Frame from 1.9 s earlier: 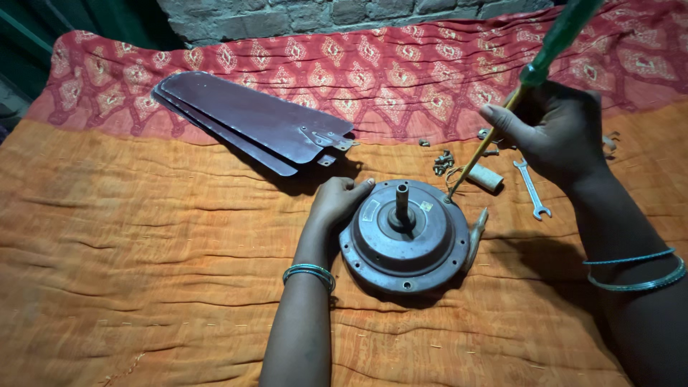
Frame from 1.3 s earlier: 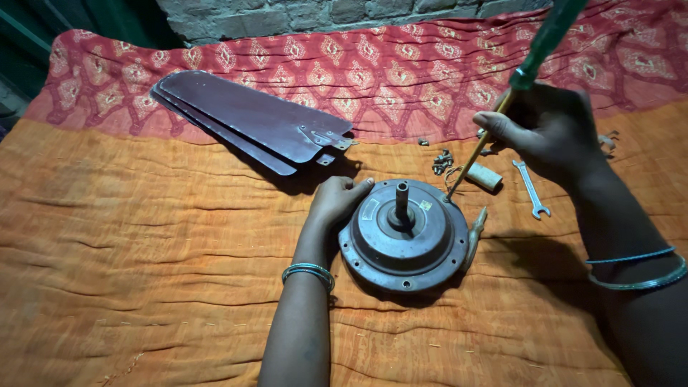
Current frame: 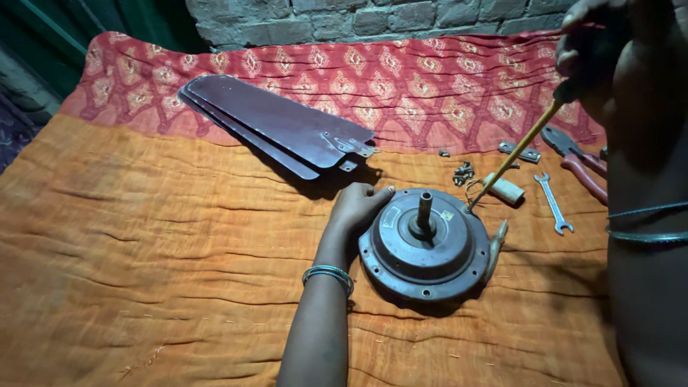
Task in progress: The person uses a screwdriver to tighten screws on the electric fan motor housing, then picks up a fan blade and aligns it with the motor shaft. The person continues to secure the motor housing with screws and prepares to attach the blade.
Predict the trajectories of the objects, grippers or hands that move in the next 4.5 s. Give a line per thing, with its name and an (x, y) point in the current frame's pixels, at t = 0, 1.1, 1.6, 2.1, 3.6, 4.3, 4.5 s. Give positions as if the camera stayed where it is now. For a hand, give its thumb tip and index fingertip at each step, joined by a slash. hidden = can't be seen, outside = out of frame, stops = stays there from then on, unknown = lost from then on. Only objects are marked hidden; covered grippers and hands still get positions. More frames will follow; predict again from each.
green-handled screwdriver with yellow shaft: (550, 112) (559, 117) (546, 108) (528, 101) (560, 129) (596, 75) (618, 188)
right hand: (648, 10)/(601, 41) outside/(612, 34) outside/(585, 22) outside/(567, 44) (603, 7)/(593, 53) (525, 117)/(533, 110) (486, 181)/(488, 169)

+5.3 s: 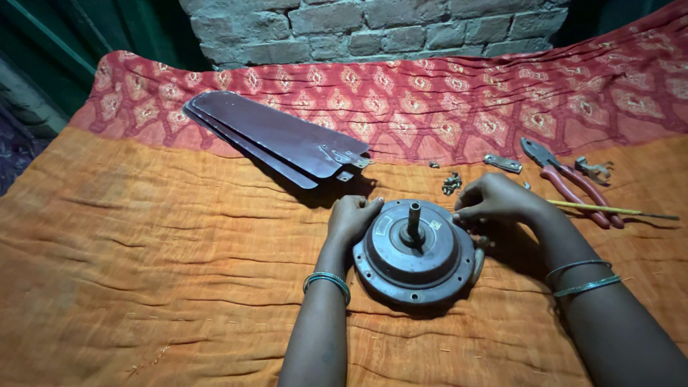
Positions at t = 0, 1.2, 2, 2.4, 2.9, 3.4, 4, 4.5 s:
left hand: (382, 200)/(370, 218) (379, 207)/(374, 221) (384, 208)/(379, 215) (366, 222)/(361, 225) (369, 213)/(364, 221) (370, 208)/(362, 220) stops
right hand: (459, 219)/(461, 215) (484, 208)/(479, 197) (538, 177)/(540, 169) (525, 178)/(527, 170) (465, 181)/(453, 167) (455, 183)/(459, 173) (453, 186)/(453, 177) (462, 179)/(459, 169)

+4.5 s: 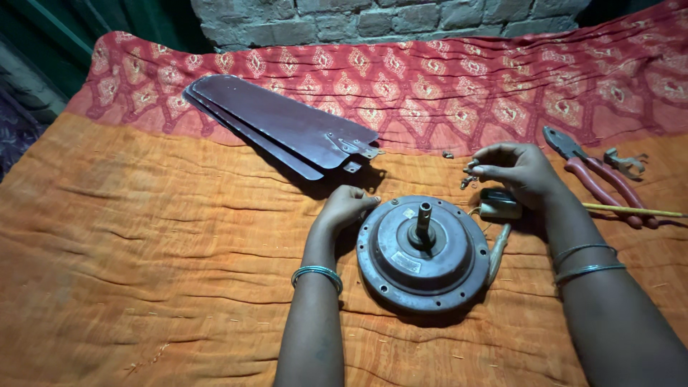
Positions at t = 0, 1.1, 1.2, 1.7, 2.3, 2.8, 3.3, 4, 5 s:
small metal screw: (471, 168) (501, 184) (499, 197) (486, 222) (477, 247) (483, 228) (479, 231) stops
left hand: (379, 199)/(370, 211) (405, 198)/(391, 208) (405, 199)/(392, 206) (406, 201)/(391, 209) (405, 202)/(389, 211) (391, 211)/(380, 219) (393, 206)/(388, 213) stops
right hand: (479, 172)/(475, 160) (508, 184)/(501, 178) (509, 199)/(500, 192) (494, 227)/(489, 223) (488, 254)/(485, 253) (493, 230)/(485, 226) (486, 235)/(474, 228) (490, 233)/(479, 220) (483, 234)/(477, 225)

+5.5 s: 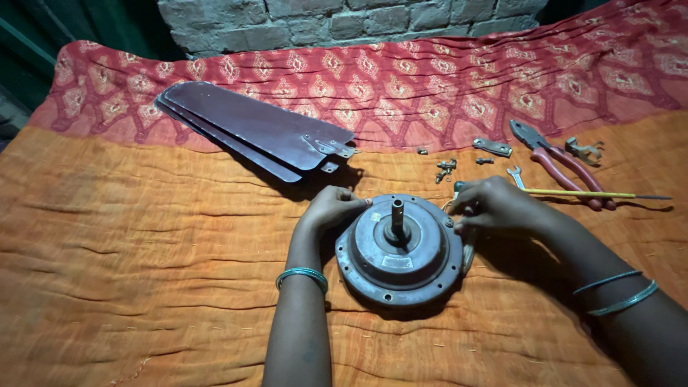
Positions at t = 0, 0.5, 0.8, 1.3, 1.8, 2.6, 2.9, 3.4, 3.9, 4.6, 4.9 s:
green-handled screwdriver with yellow shaft: (546, 192) (546, 192) (546, 192) (546, 192) (546, 192) (546, 192) (546, 192) (546, 192) (546, 192) (546, 192) (567, 186)
right hand: (458, 229)/(449, 216) (463, 224)/(445, 216) (466, 224)/(445, 214) (457, 226)/(451, 219) (459, 227)/(447, 217) (458, 228)/(447, 219) (467, 230)/(453, 226) (443, 216)/(453, 219) (461, 234)/(446, 222) (479, 188)/(474, 168) (498, 202)/(494, 185)

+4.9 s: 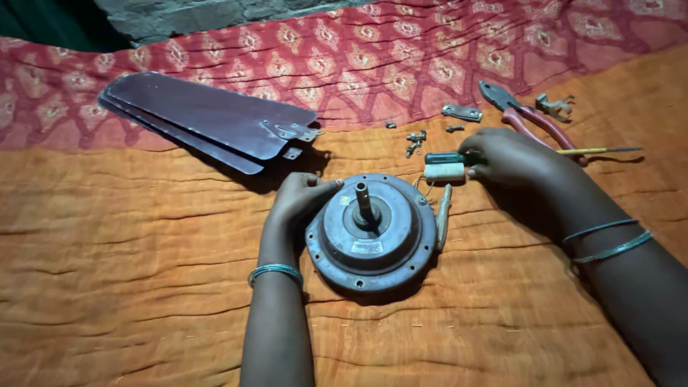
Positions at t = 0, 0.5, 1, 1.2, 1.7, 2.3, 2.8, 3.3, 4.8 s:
green-handled screwdriver with yellow shaft: (521, 155) (502, 126) (495, 91) (486, 91) (521, 57) (482, 89) (480, 91) (479, 90) (421, 88)
right hand: (470, 173)/(465, 156) (477, 130)/(473, 113) (483, 104)/(470, 82) (477, 108)/(469, 77) (564, 3)/outside (506, 15)/(508, 34) outside/(503, 34) outside/(513, 31) (423, 15)/(429, 50)

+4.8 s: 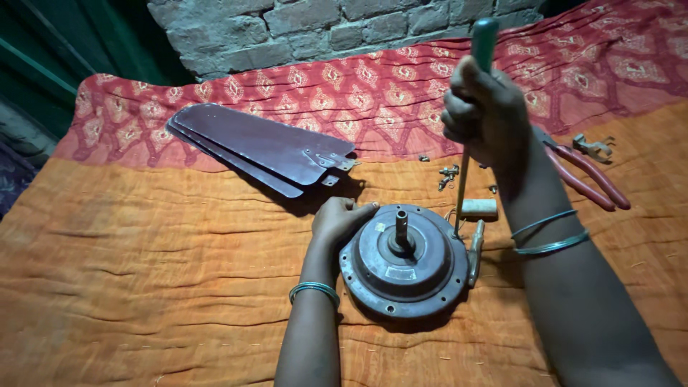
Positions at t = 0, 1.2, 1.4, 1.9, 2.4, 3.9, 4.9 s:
green-handled screwdriver with yellow shaft: (471, 134) (496, 144) (507, 152) (502, 140) (493, 137) (496, 136) (513, 139)
left hand: (377, 207)/(357, 227) (485, 196)/(478, 191) (481, 207)/(482, 194) (478, 197)/(473, 194) (478, 203)/(480, 198) (377, 209)/(379, 216) (379, 208)/(380, 215)
right hand: (473, 66)/(476, 96) (502, 103)/(492, 118) (556, 105)/(503, 149) (508, 81)/(503, 117) outside/(524, 65) (538, 7)/(515, 57) outside/(559, 47)

